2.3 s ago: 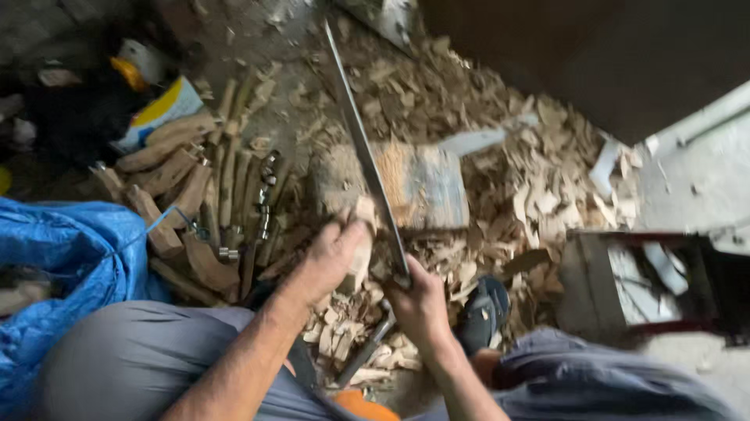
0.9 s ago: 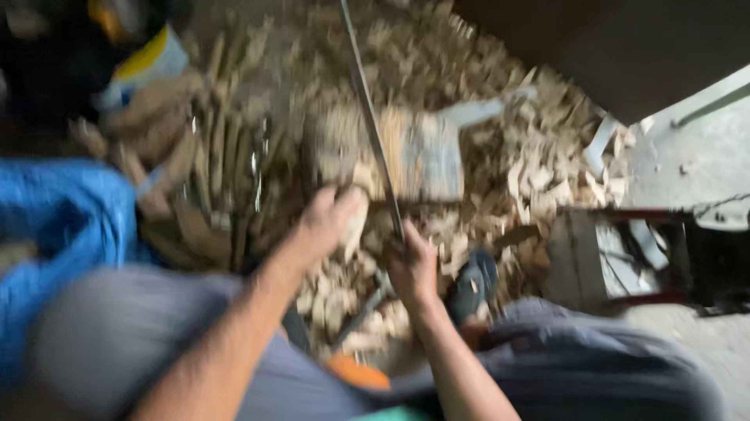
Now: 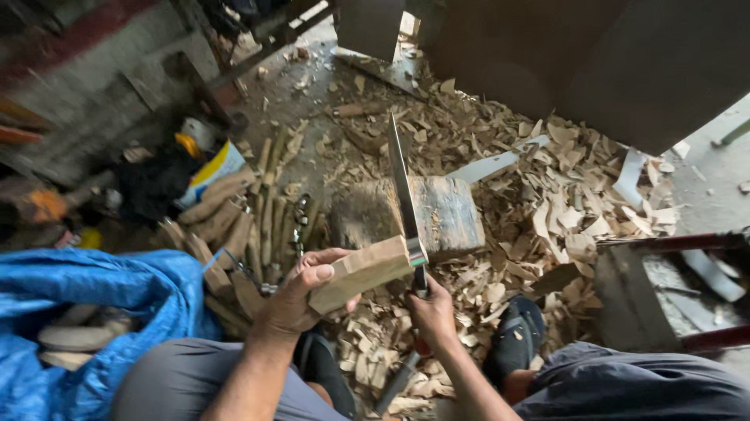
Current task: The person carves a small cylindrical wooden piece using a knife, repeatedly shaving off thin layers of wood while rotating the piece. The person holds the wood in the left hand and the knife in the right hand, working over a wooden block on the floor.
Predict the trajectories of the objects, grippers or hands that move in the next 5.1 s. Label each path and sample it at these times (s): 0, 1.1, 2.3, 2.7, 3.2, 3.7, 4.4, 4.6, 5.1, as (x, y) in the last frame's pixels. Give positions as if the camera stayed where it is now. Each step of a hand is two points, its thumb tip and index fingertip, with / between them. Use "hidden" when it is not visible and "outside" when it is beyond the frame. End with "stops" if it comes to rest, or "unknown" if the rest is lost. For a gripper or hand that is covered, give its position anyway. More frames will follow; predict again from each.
carved wooden handle with metal ferrule: (363, 270) (341, 235) (347, 235) (345, 249) (337, 214) (342, 218) (346, 225) stops
long machete knife with red handle: (407, 216) (379, 183) (421, 194) (374, 211) (367, 197) (395, 194) (435, 195) (366, 204) (370, 205)
left hand: (327, 272)/(359, 260) (351, 244)/(327, 214) (359, 246)/(332, 215) (356, 248)/(332, 222) (358, 233)/(329, 203) (362, 239)/(332, 209) (357, 246)/(332, 221) (357, 237)/(331, 208) (360, 238)/(334, 204)
right hand: (410, 294)/(408, 281) (402, 296)/(411, 302) (413, 297)/(415, 294) (400, 320)/(397, 309) (396, 316)/(395, 302) (408, 311)/(403, 292) (405, 298)/(407, 301) (391, 300)/(389, 284) (393, 303)/(391, 292)

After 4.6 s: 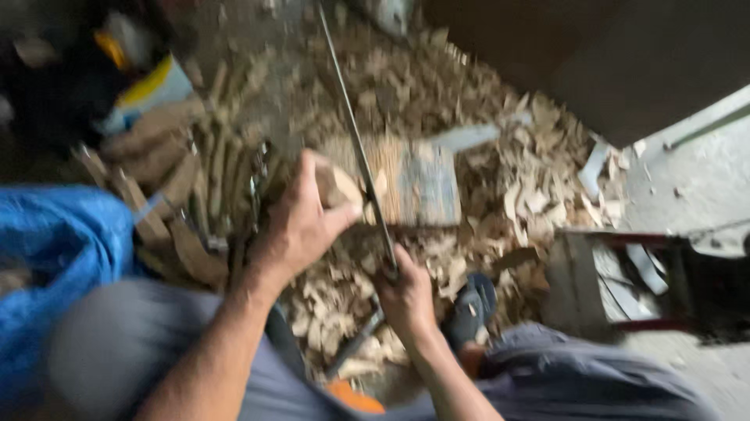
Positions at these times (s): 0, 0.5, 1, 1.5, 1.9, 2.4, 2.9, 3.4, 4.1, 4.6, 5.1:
carved wooden handle with metal ferrule: (337, 187) (339, 186) (339, 170) (348, 183) (344, 181) (350, 187) (349, 167) (343, 198) (343, 194) (342, 175) (333, 211)
long machete knife with red handle: (362, 158) (366, 159) (363, 140) (412, 167) (405, 139) (381, 161) (391, 149) (383, 180) (375, 160) (392, 145) (383, 173)
left hand: (356, 197)/(327, 158) (358, 198)/(330, 153) (360, 189)/(333, 149) (363, 194)/(341, 157) (360, 199)/(338, 160) (365, 193)/(347, 150) (359, 198)/(340, 158) (358, 201)/(337, 161) (356, 203)/(335, 165) (348, 210)/(327, 166) (308, 233)/(317, 207)
right hand: (378, 267)/(378, 250) (378, 270)/(378, 258) (376, 258)/(376, 232) (388, 251)/(392, 247) (397, 243)/(402, 236) (383, 266)/(383, 260) (379, 256)/(379, 242) (387, 260)/(387, 241) (383, 261)/(385, 251) (388, 249)/(386, 237) (377, 255)/(379, 249)

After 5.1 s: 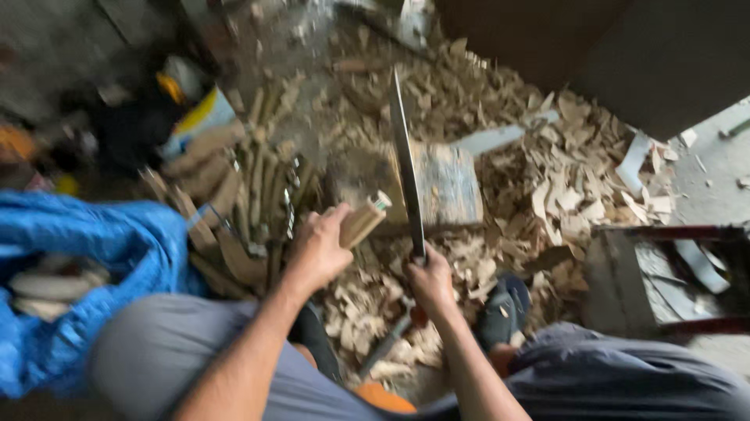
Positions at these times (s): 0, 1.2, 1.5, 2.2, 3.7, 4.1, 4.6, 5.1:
carved wooden handle with metal ferrule: (362, 221) (347, 238) (352, 250) (340, 224) (368, 249) (370, 251) (372, 249) (371, 257)
long machete knife with red handle: (409, 187) (409, 193) (408, 196) (404, 192) (421, 158) (399, 171) (408, 191) (384, 188)
left hand: (342, 242)/(348, 218) (374, 233)/(353, 214) (373, 241)/(357, 224) (351, 237)/(356, 201) (359, 218)/(375, 222) (365, 217)/(380, 210) (366, 216)/(379, 217) (364, 211)/(376, 214)
right hand: (408, 264)/(410, 258) (401, 264)/(401, 258) (397, 265)/(397, 253) (393, 267)/(393, 255) (415, 258)/(412, 259) (412, 263)/(408, 258) (405, 255)/(402, 246) (401, 255)/(397, 248)

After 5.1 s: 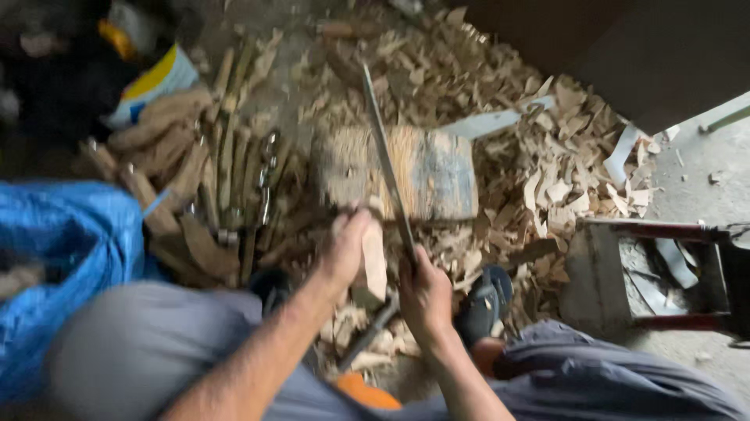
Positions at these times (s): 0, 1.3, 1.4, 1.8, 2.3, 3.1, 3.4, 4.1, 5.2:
carved wooden handle with metal ferrule: (371, 257) (370, 243) (364, 240) (384, 221) (389, 236) (387, 258) (372, 253) (374, 257) (373, 249)
long machete knife with red handle: (390, 181) (397, 190) (394, 170) (434, 186) (423, 195) (422, 205) (431, 201) (409, 181) (388, 184)
left hand: (366, 207)/(377, 209) (366, 201)/(376, 196) (361, 201)/(371, 203) (384, 240)/(393, 189) (395, 265)/(396, 215) (388, 266)/(393, 216) (367, 217)/(383, 221) (373, 233)/(387, 220) (377, 223)/(386, 231)
right hand: (405, 258)/(400, 250) (400, 240)/(402, 241) (403, 242)/(404, 244) (418, 246)/(410, 245) (414, 254)/(408, 244) (409, 261)/(404, 250) (418, 255)/(410, 252) (423, 265)/(421, 256) (410, 265)/(411, 256)

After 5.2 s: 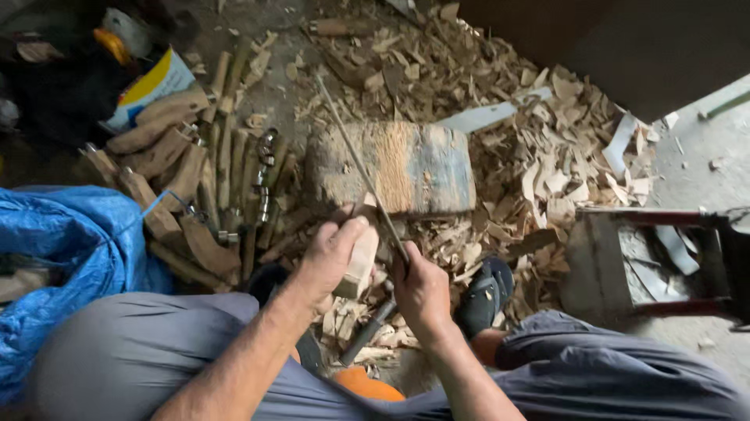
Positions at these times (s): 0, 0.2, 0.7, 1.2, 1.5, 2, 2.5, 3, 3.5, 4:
carved wooden handle with metal ferrule: (360, 251) (363, 240) (362, 255) (360, 268) (358, 263) (359, 241) (357, 251) (358, 251) (353, 262) (357, 247)
long machete knife with red handle: (370, 187) (385, 157) (369, 183) (392, 194) (373, 188) (413, 157) (370, 178) (407, 161) (408, 172) (405, 175)
left hand: (362, 225)/(372, 233) (361, 227)/(368, 218) (362, 225)/(374, 233) (356, 235)/(365, 230) (356, 236)/(365, 227) (354, 229)/(368, 225) (358, 225)/(368, 226) (355, 241)/(356, 237) (350, 242)/(360, 247) (352, 248)/(362, 231)
right hand: (396, 264)/(397, 255) (410, 265)/(406, 261) (401, 262)/(398, 254) (406, 274)/(401, 265) (399, 253)/(398, 245) (410, 253)/(407, 248) (393, 243)/(395, 240) (408, 254)/(406, 253) (414, 250)/(413, 245) (407, 250)/(405, 246)

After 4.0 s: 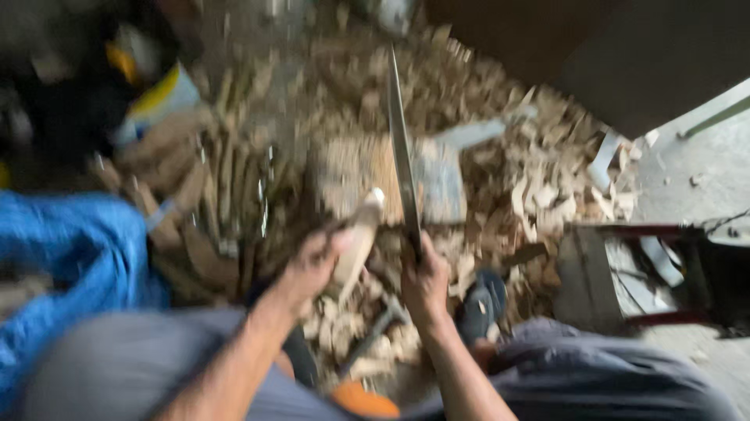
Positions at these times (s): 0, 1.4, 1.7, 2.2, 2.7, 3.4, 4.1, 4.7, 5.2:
carved wooden handle with metal ferrule: (357, 243) (383, 233) (352, 233) (361, 230) (358, 233) (363, 226) (361, 223) (363, 236) (361, 244)
long machete knife with red handle: (404, 173) (403, 197) (407, 191) (390, 182) (374, 189) (383, 189) (377, 187) (409, 170) (374, 189)
left hand: (352, 243)/(363, 228) (384, 276)/(386, 208) (367, 253)/(365, 219) (368, 259)/(353, 218) (374, 257)/(356, 240) (375, 258)/(361, 211) (367, 255)/(355, 209) (365, 267)/(359, 250) (369, 264)/(354, 238)

